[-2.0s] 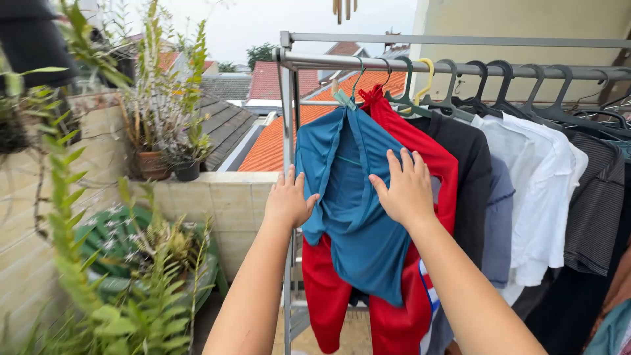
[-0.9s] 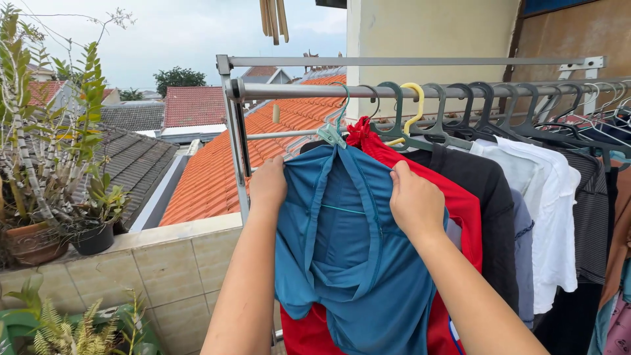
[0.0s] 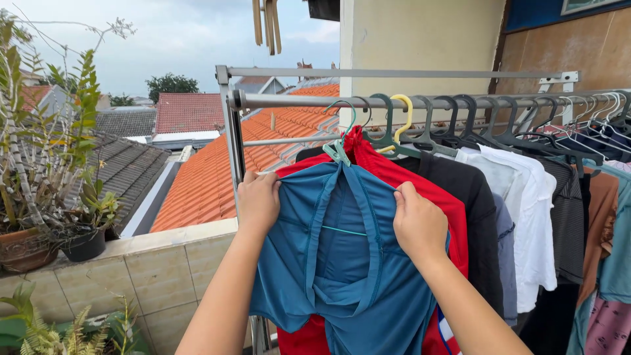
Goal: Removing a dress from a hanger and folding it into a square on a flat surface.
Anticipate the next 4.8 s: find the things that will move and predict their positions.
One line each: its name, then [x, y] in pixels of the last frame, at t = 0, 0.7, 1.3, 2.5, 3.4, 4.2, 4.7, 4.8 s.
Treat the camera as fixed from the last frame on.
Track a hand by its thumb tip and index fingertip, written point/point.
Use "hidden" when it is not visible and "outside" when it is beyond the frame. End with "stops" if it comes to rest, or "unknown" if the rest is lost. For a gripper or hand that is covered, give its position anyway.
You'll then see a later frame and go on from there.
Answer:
teal blue garment: [343, 254] [353, 347] outside outside outside outside outside outside
teal wire hanger: [341, 174] [356, 277] [496, 347] outside outside outside outside outside
mint green clothespin: [336, 153] [353, 265] [493, 334] outside outside outside outside outside
left hand: [277, 182]/[277, 183] [289, 279]/[294, 283] [404, 330]/[409, 334] outside outside outside outside outside
right hand: [399, 192]/[397, 202] [415, 294]/[415, 303] outside outside outside outside outside outside

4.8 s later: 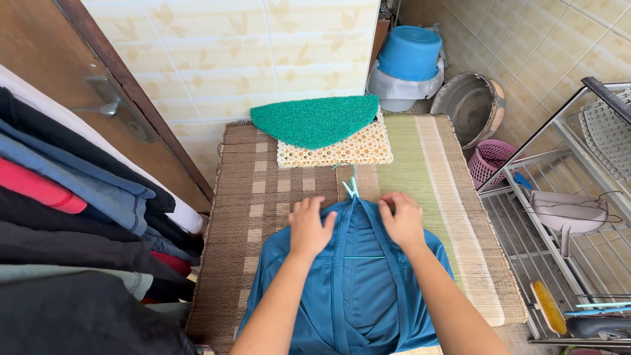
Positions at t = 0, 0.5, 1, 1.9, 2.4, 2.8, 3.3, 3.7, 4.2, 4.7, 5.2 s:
mint green clothespin: [351, 187] [350, 189] [349, 185] [415, 202] [417, 203] stops
left hand: [334, 213]/[325, 201] [332, 211]/[337, 207] [324, 216]/[336, 207] [324, 216]/[334, 207] [327, 215]/[335, 206] [365, 215]/[368, 205] [356, 215]/[362, 207] [367, 215]/[372, 211] [390, 222]/[393, 225] [384, 217]/[388, 222] [352, 222]/[348, 214]
right hand: [380, 202]/[382, 203] [343, 194]/[355, 186] [346, 187]/[353, 188] [410, 206]/[418, 195] [411, 207]/[424, 188] [376, 241]/[399, 216] [413, 235]/[413, 225] [427, 241]/[429, 236] [441, 246]/[438, 239] [450, 231]/[442, 222] [384, 221]/[385, 217]

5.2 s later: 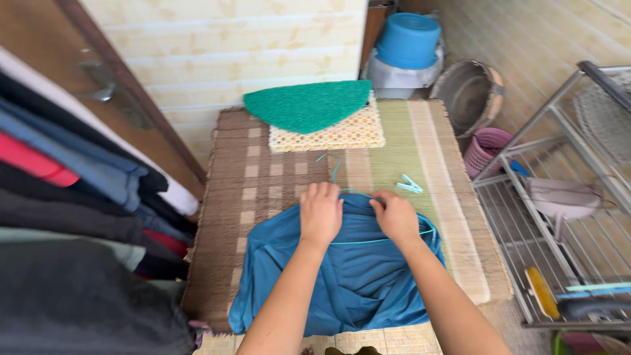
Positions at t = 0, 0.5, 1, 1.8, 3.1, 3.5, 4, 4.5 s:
teal blue garment: [340, 266] [337, 263] [336, 265] [344, 269] [408, 229] stops
teal wire hanger: [340, 197] [339, 199] [383, 193] [416, 190] [627, 239] [609, 228] [574, 195] [556, 173]
left hand: [341, 203]/[337, 194] [295, 209]/[296, 209] [283, 210]/[285, 200] [338, 196]/[335, 200] [592, 252]/[599, 231] [618, 294]/[613, 289] [556, 225]/[557, 226] [534, 184]/[536, 188]
right hand: [373, 202]/[374, 198] [361, 193]/[363, 195] [406, 188]/[406, 191] [444, 189]/[443, 192] outside [620, 250]/[615, 243] [574, 199]/[573, 195] [554, 175]/[552, 176]

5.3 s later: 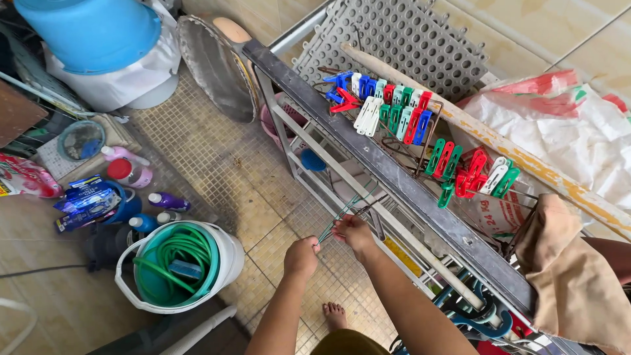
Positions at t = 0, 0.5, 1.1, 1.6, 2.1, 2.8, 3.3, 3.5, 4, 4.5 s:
mint green clothespin: outside outside outside outside outside outside outside outside outside [533, 308]
left hand: [315, 249]/[320, 253] [317, 252]/[318, 254] [312, 251]/[305, 243] [200, 327]/[184, 309] outside outside outside outside outside [527, 323]/[525, 301]
right hand: [336, 223]/[341, 217] [337, 228]/[344, 223] [327, 227]/[331, 217] [239, 295]/[229, 268] outside outside outside outside outside [530, 294]/[526, 270]

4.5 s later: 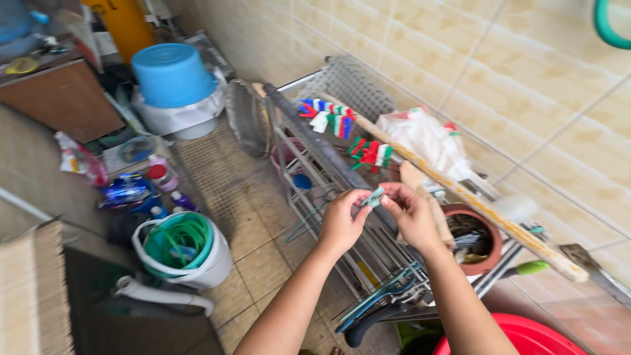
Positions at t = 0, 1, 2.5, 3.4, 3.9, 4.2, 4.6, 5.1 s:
mint green clothespin: [373, 198] [390, 149] hidden hidden hidden hidden hidden hidden
left hand: [369, 206]/[370, 195] [381, 158]/[387, 150] [333, 167]/[329, 151] [99, 284]/[85, 264] outside outside outside outside
right hand: [378, 198]/[377, 186] [396, 154]/[398, 150] [353, 154]/[363, 138] [159, 242]/[166, 209] outside outside outside outside

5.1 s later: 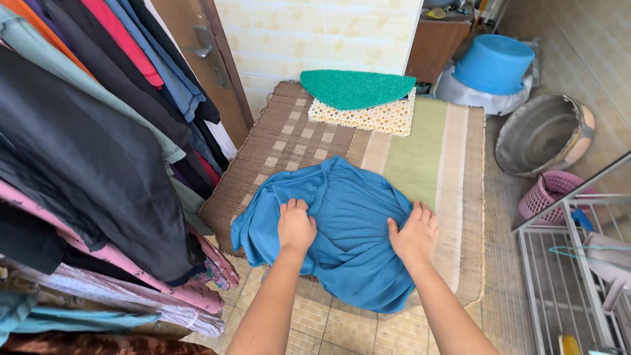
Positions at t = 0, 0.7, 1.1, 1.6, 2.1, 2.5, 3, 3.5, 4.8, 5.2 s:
teal blue garment: [333, 225] [335, 231] [338, 221] [326, 218] [321, 223] [326, 226] [324, 236] [333, 197] [338, 164] [345, 179]
left hand: [308, 218]/[305, 211] [275, 179]/[275, 183] [270, 180]/[270, 179] [294, 203]/[272, 175] [264, 219]/[240, 204] [270, 244]/[242, 235] [269, 233]/[274, 230] [285, 163]/[290, 160] [323, 184]/[322, 179] [332, 164]/[328, 159]
right hand: [390, 221]/[414, 206] [413, 198]/[420, 198] [405, 168]/[416, 165] [403, 213]/[417, 220] [399, 254]/[406, 254] [384, 289]/[412, 288] [401, 256]/[400, 248] [400, 173]/[406, 165] [382, 150]/[392, 142] [417, 171]/[420, 160]

